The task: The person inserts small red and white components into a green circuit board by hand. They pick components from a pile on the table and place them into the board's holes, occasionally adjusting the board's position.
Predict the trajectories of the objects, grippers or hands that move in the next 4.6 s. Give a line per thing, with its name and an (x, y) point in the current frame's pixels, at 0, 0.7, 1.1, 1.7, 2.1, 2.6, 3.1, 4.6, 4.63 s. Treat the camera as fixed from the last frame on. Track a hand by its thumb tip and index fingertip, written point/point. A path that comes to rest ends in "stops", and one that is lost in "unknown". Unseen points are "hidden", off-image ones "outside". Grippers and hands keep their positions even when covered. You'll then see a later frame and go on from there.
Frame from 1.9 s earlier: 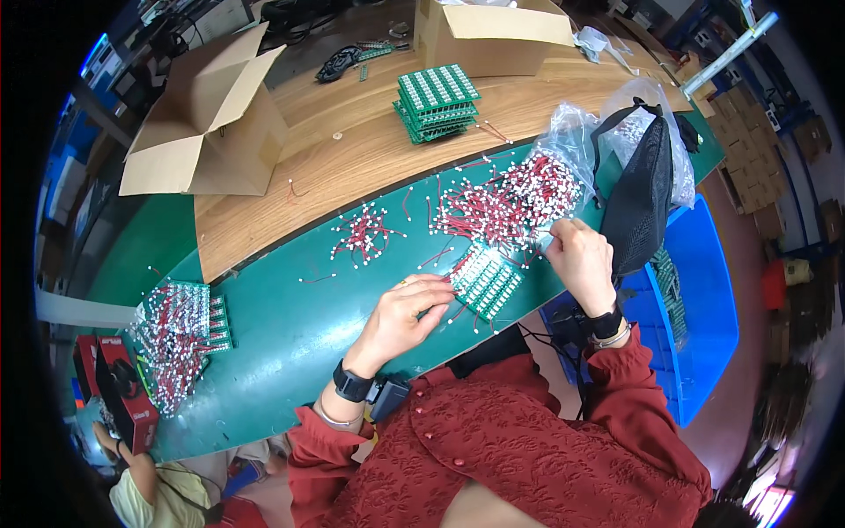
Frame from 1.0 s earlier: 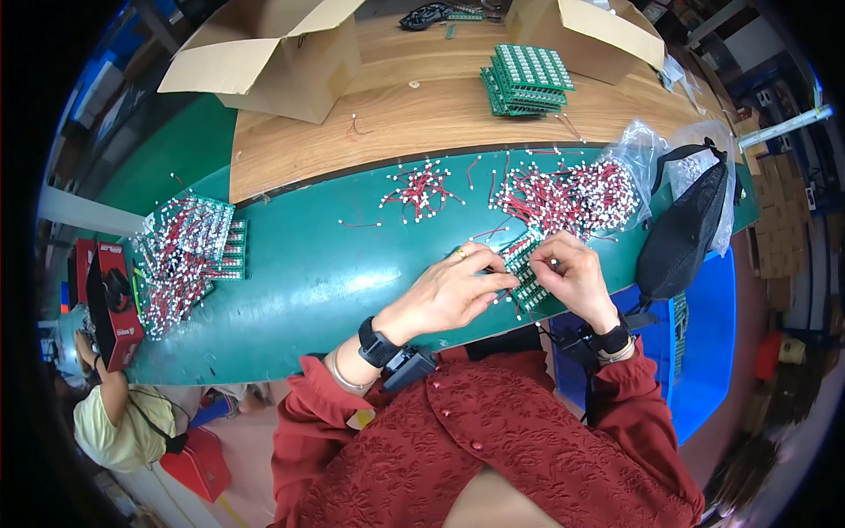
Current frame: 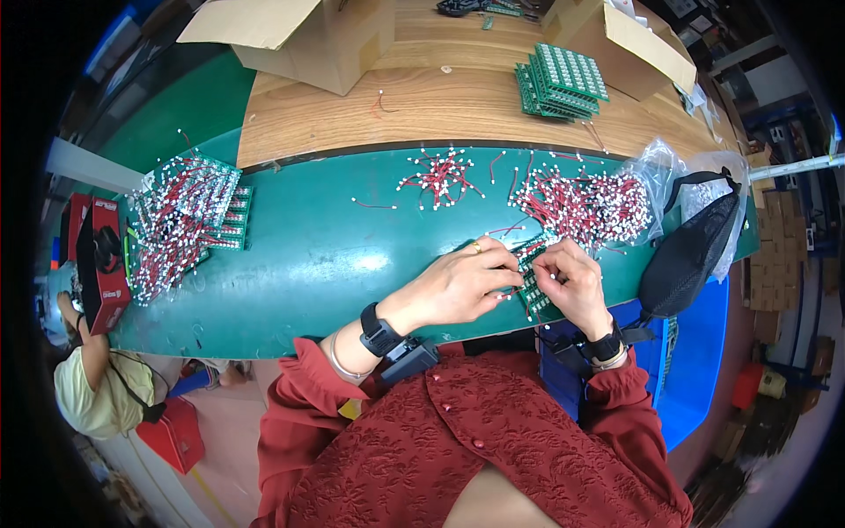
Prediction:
green circuit board: (532, 279) (532, 279) (546, 258) (539, 273) (540, 273) (540, 271) (539, 275) (532, 279) (532, 279)
red wire with white connectors: (545, 273) (545, 271) (514, 251) hidden hidden hidden hidden hidden hidden
red wire with white connectors: hidden hidden hidden hidden (621, 249) (591, 259) (561, 258) (547, 257) (547, 257)
right hand: (539, 269)/(539, 263) (540, 269)/(541, 265) (522, 279)/(525, 271) (623, 256)/(622, 253) (622, 267)/(625, 262) (582, 263)/(582, 252) (554, 263)/(555, 258) (543, 265)/(544, 261) (542, 266)/(544, 262)

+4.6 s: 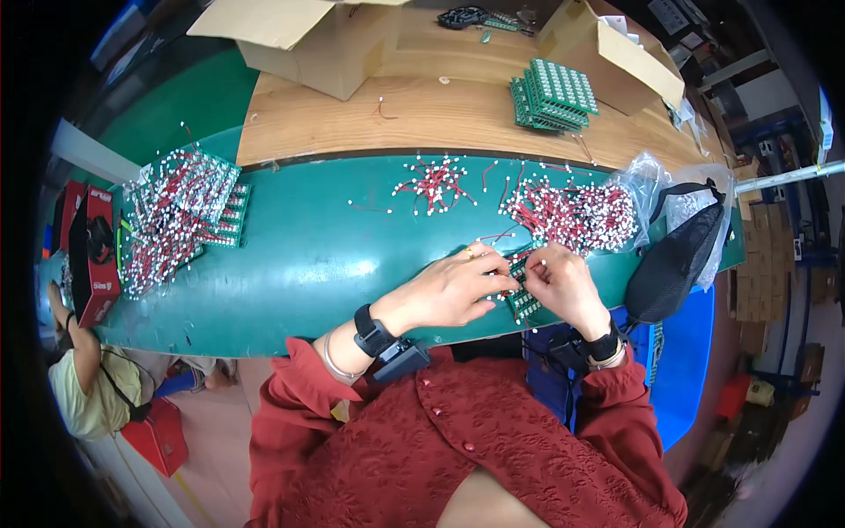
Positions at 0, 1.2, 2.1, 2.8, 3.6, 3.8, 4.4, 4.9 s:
red wire with white connectors: hidden (573, 272) (563, 256) (557, 268) (551, 269) (551, 272) (545, 260) (544, 266)
left hand: (490, 309)/(513, 290) (477, 302)/(500, 285) (552, 260)/(554, 241) (559, 262)/(553, 261) (537, 269)/(537, 270) (533, 274)/(532, 267) (513, 291)/(522, 267) (508, 287)/(512, 274)
right hand: (531, 273)/(533, 269) (574, 285)/(577, 282) (574, 265)/(572, 263) (555, 281)/(556, 277) (547, 274)/(549, 266) (545, 275)/(549, 269) (536, 266)/(537, 262) (535, 269)/(537, 265)

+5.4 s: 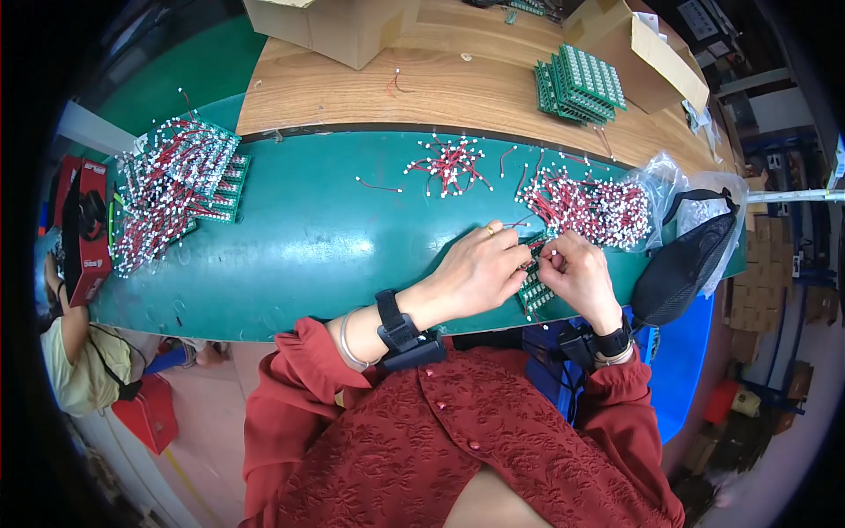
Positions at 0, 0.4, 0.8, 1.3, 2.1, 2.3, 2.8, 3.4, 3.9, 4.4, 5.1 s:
red wire with white connectors: hidden hidden hidden (589, 222) (554, 259) (552, 259) (551, 256) (552, 267) (575, 261) (565, 261) (560, 259)
left hand: (520, 275)/(521, 265) (514, 274)/(518, 264) (510, 270)/(513, 262) (511, 273)/(515, 262) (530, 271)/(538, 260) (532, 270)/(534, 262) (526, 269)/(529, 263) (529, 269)/(529, 265) (531, 290)/(535, 278) (525, 287)/(526, 282) (528, 287)/(525, 284)
right hand: (547, 261)/(549, 258) (538, 265)/(538, 262) (594, 248)/(594, 239) (588, 230)/(589, 223) (584, 245)/(580, 240) (579, 244)/(578, 239) (553, 257)/(577, 228) (543, 270)/(545, 263) (564, 267)/(566, 264) (557, 267)/(559, 263) (557, 265)/(558, 261)

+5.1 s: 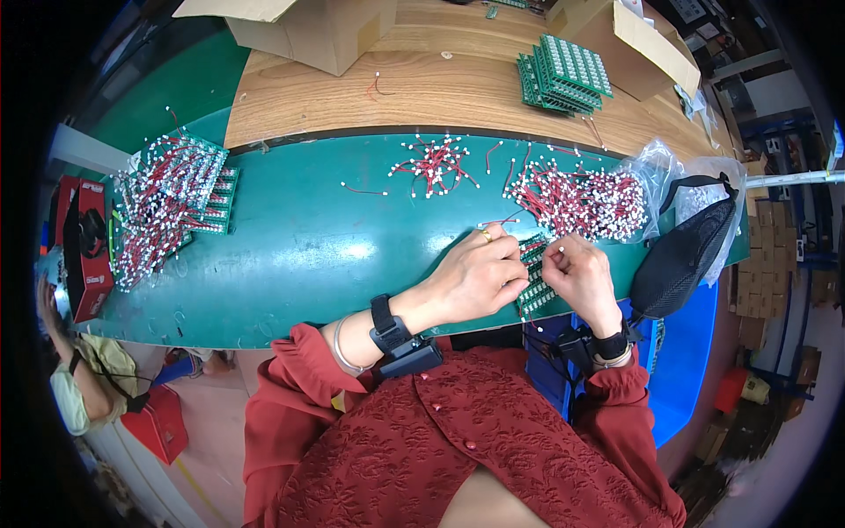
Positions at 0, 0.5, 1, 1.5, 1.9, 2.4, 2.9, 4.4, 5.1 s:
green circuit board: (533, 277) (533, 279) (527, 284) (533, 288) (531, 290) (533, 288) (526, 294) (542, 289) (539, 291)
red wire with white connectors: (499, 222) (499, 222) (499, 222) (499, 222) (495, 223) (572, 220) (538, 256) (570, 271) (566, 273)
left hand: (520, 284)/(517, 281) (519, 285)/(516, 282) (517, 284)/(511, 280) (516, 296)/(515, 296) (514, 295)/(507, 294) (514, 290)/(511, 288) (523, 273)/(523, 267) (508, 300)/(530, 281) unknown
right hand: (551, 260)/(551, 256) (547, 260)/(551, 257) (539, 264)/(540, 259) (559, 233)/(558, 228) (520, 224)/(516, 216) (572, 224)/(565, 215) (539, 262)/(536, 252) (557, 274)/(557, 267) (555, 275)/(559, 272)

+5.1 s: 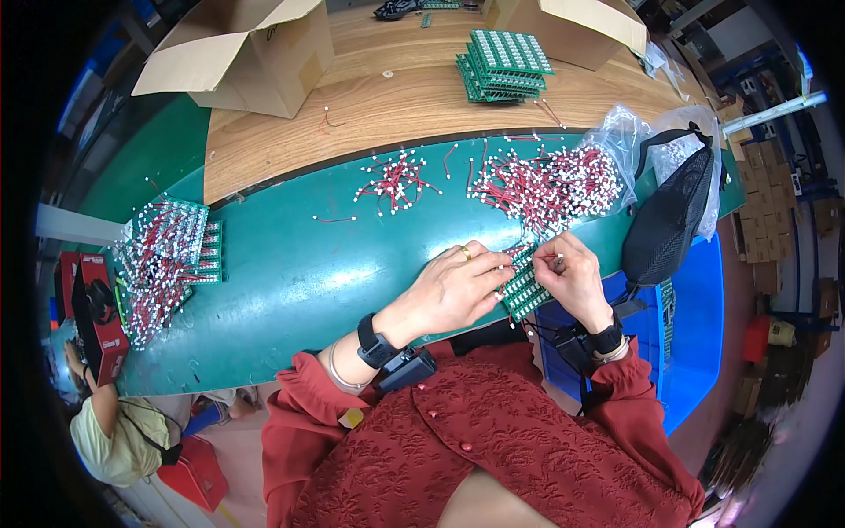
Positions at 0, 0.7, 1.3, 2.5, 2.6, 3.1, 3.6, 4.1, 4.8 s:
green circuit board: (523, 281) (520, 283) (516, 266) stops
red wire with white connectors: (548, 259) (528, 258) hidden hidden hidden hidden hidden hidden hidden
red wire with white connectors: hidden hidden hidden (580, 235) (568, 242) (560, 245) (565, 250) (547, 236) (538, 235)
right hand: (540, 262)/(542, 259) (539, 264)/(538, 261) (564, 241)/(566, 237) (581, 248)/(580, 244) (573, 244)/(573, 242) (562, 245)/(563, 243) (556, 254)/(555, 248) (532, 244)/(533, 237) (530, 242)/(531, 238)

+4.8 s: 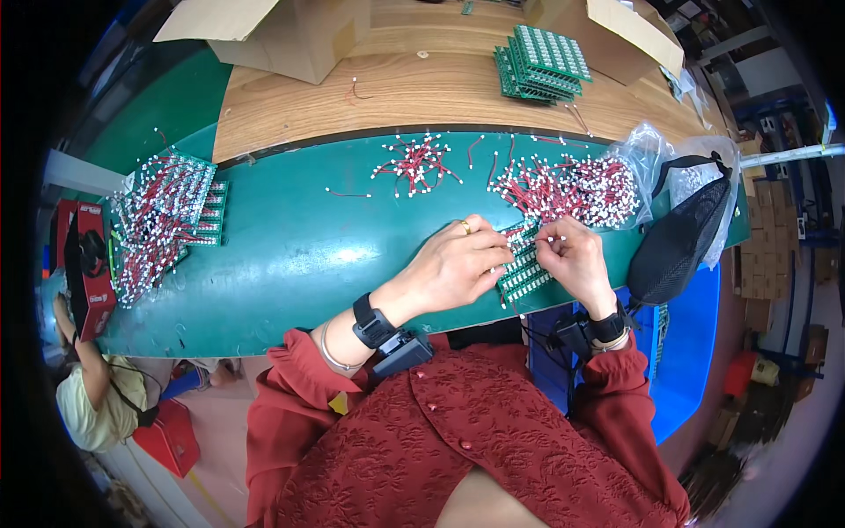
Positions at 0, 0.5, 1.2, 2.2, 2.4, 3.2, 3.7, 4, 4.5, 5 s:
red wire with white connectors: hidden hidden hidden (600, 236) (563, 261) (553, 233) (556, 233) (553, 234) hidden hidden
right hand: (542, 245)/(543, 241) (534, 252)/(533, 250) (585, 238)/(587, 226) (602, 242)/(602, 239) (564, 263)/(563, 258) (540, 242)/(542, 239) stops

